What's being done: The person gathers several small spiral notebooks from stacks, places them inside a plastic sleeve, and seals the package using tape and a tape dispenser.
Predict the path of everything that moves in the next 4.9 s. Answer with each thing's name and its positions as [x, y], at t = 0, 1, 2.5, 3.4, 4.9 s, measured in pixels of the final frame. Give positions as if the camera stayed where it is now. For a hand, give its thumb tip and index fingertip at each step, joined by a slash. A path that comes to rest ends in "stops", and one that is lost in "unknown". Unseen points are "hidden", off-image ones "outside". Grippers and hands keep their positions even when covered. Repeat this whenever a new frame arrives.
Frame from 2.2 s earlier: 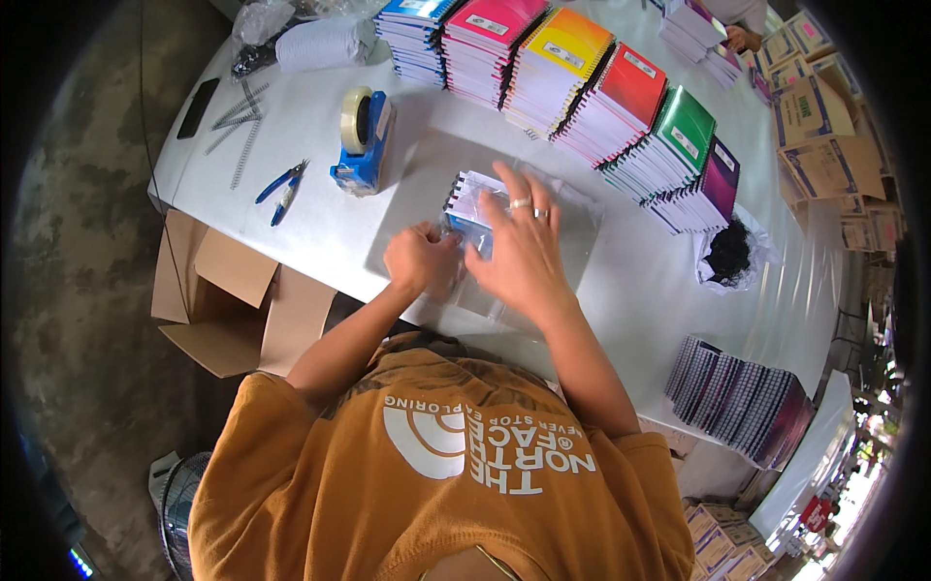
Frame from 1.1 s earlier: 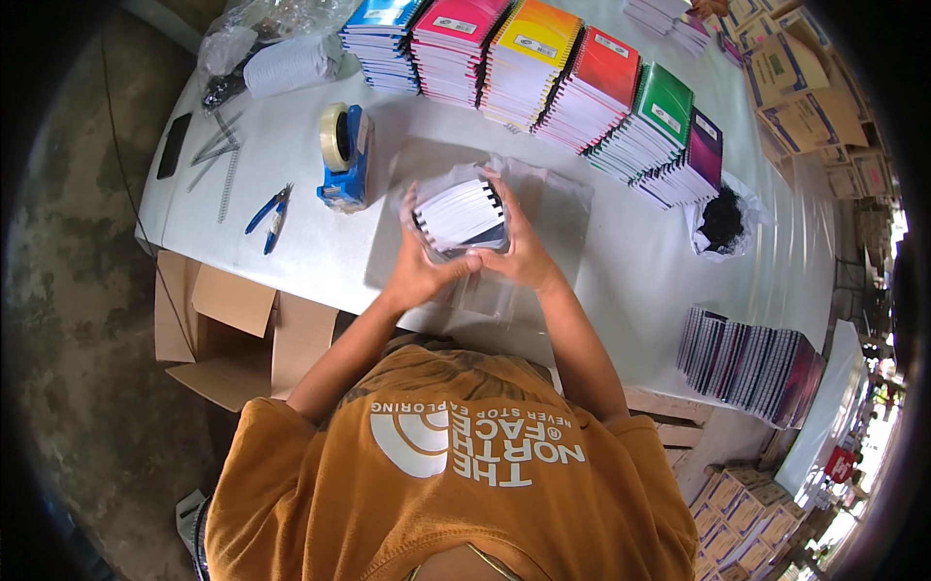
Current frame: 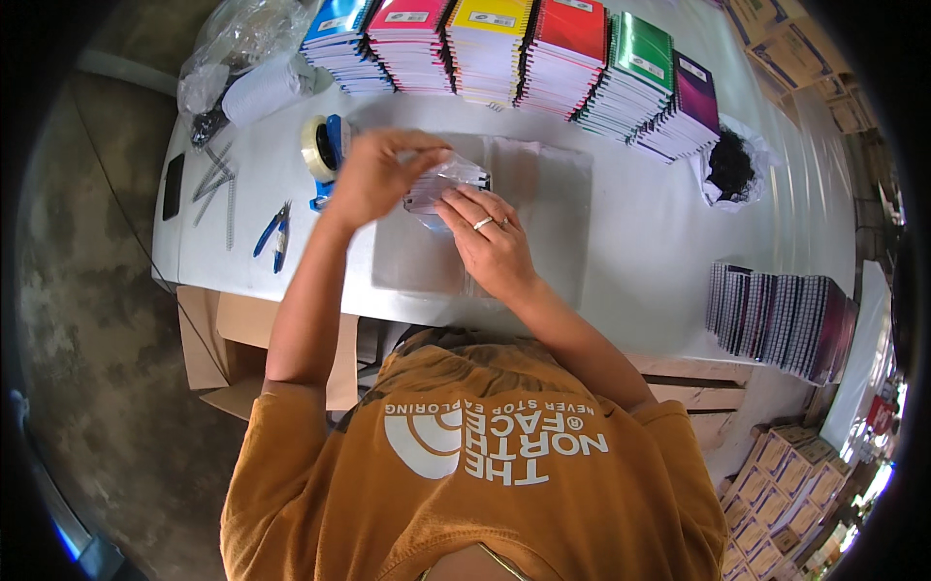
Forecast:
plastic-wrapped pack of spiral notebooks: [444, 192] [443, 191] [437, 190] [855, 357] [850, 338]
left hand: [431, 161]/[427, 123] [324, 184]/[332, 195] [437, 224]/[424, 247] [827, 361]/[862, 361] [697, 108]/[684, 94]
right hand: [456, 226]/[443, 206] [462, 210]/[464, 175] [461, 227]/[438, 191] [853, 379]/[875, 372] [744, 143]/[720, 134]

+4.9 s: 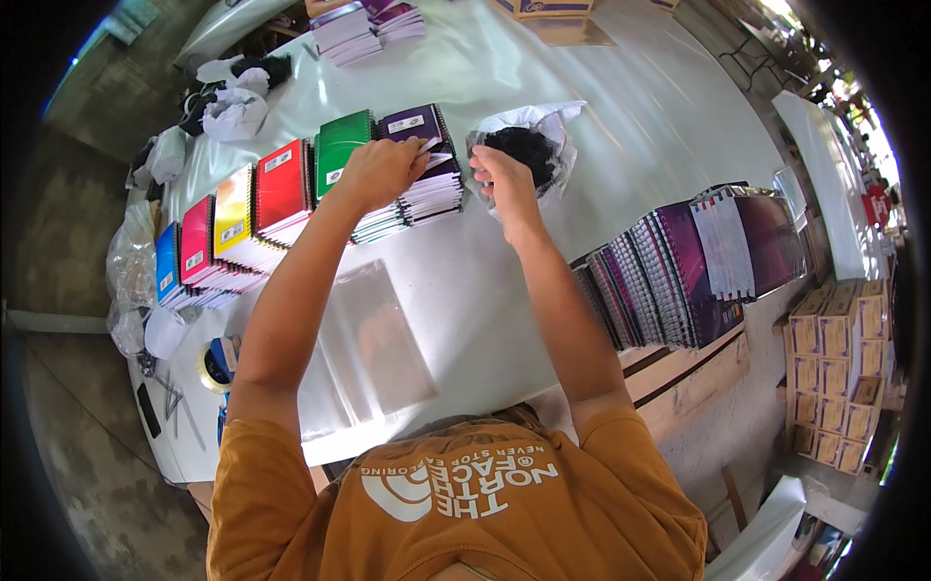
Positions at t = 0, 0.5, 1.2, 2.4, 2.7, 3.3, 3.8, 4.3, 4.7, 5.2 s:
bunch of assorted spiral notebooks: [413, 131] [451, 141] [455, 238] [406, 276] [403, 309] [409, 268] [391, 289] [390, 298] [389, 300] [380, 332]
left hand: [426, 155]/[414, 149] [441, 187]/[445, 153] [393, 237]/[405, 211] [265, 224]/[261, 215] [341, 267]/[356, 245] [344, 278]/[319, 269] [320, 297]/[315, 277] [241, 248]/[231, 223] [215, 257]/[201, 230] [280, 349]/[276, 339]
right hand: [486, 146]/[472, 153] [463, 139]/[452, 142] [478, 231]/[457, 215] [434, 262]/[405, 261] [426, 269]/[397, 279] [424, 261]/[410, 244] [416, 269]/[397, 260] [405, 294]/[389, 279] [401, 297]/[387, 281] [404, 281]/[375, 295]

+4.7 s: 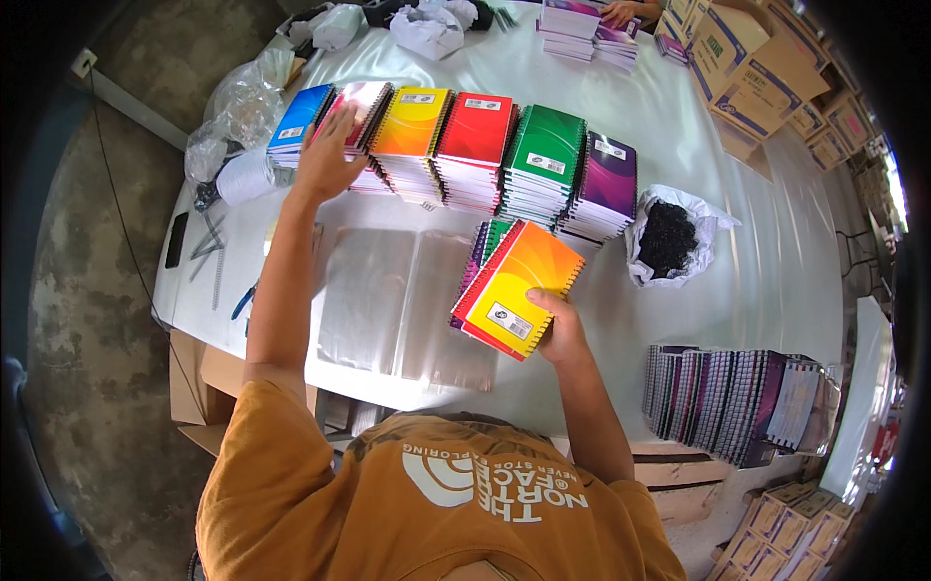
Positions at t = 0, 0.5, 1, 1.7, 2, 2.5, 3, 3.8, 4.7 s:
bunch of assorted spiral notebooks: [516, 288] [489, 309] [425, 319] [443, 308] [436, 306] [437, 282] [431, 282] [411, 309] [412, 298]
left hand: [363, 143]/[365, 109] [415, 273]/[420, 262] [413, 347]/[409, 289] [305, 229]/[295, 207] [312, 118]/[290, 108] [320, 144]/[324, 109] [358, 263]/[371, 235] [372, 326]/[362, 276] [400, 335]/[398, 294]
right hand: [534, 292]/[521, 269] [545, 281]/[501, 274] [421, 355]/[443, 295] [447, 311]/[454, 290] [454, 297]/[441, 287] [451, 274]/[458, 261] [471, 274]/[448, 254] [395, 318]/[420, 278] [397, 317]/[432, 292]

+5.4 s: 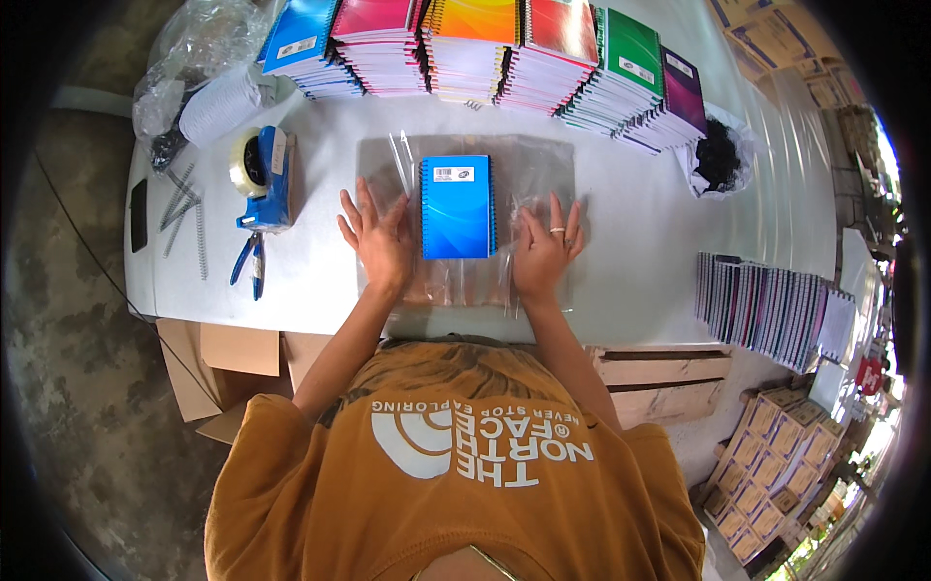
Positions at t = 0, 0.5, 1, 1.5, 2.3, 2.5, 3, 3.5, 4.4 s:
blue tape dispenser: [265, 177] [265, 177] [265, 177] [265, 177] [311, 200] [316, 198] [316, 198] [316, 198] [328, 215]
bunch of assorted spiral notebooks: [457, 206] [457, 206] [466, 227] [463, 225] [461, 225] [461, 228] [458, 227] [467, 213] [468, 205]
clear plastic sleeve: [465, 221] [475, 218] [471, 228] [458, 240] [451, 241] [454, 242] [460, 240] [466, 231] [472, 210]
left hand: [401, 211]/[388, 187] [425, 219]/[415, 223] [465, 258]/[458, 195] [462, 322]/[477, 281] [299, 219]/[311, 231] [293, 273]/[302, 274] [445, 234]/[404, 228] [455, 232]/[431, 181] [306, 271]/[278, 237]
right hand: [526, 222]/[544, 204] [514, 220]/[519, 218] [461, 243]/[465, 247] [463, 252]/[478, 257] [473, 256]/[461, 192] [472, 257]/[461, 193] [465, 260]/[457, 193] [468, 248]/[514, 175] [394, 312]/[387, 271]

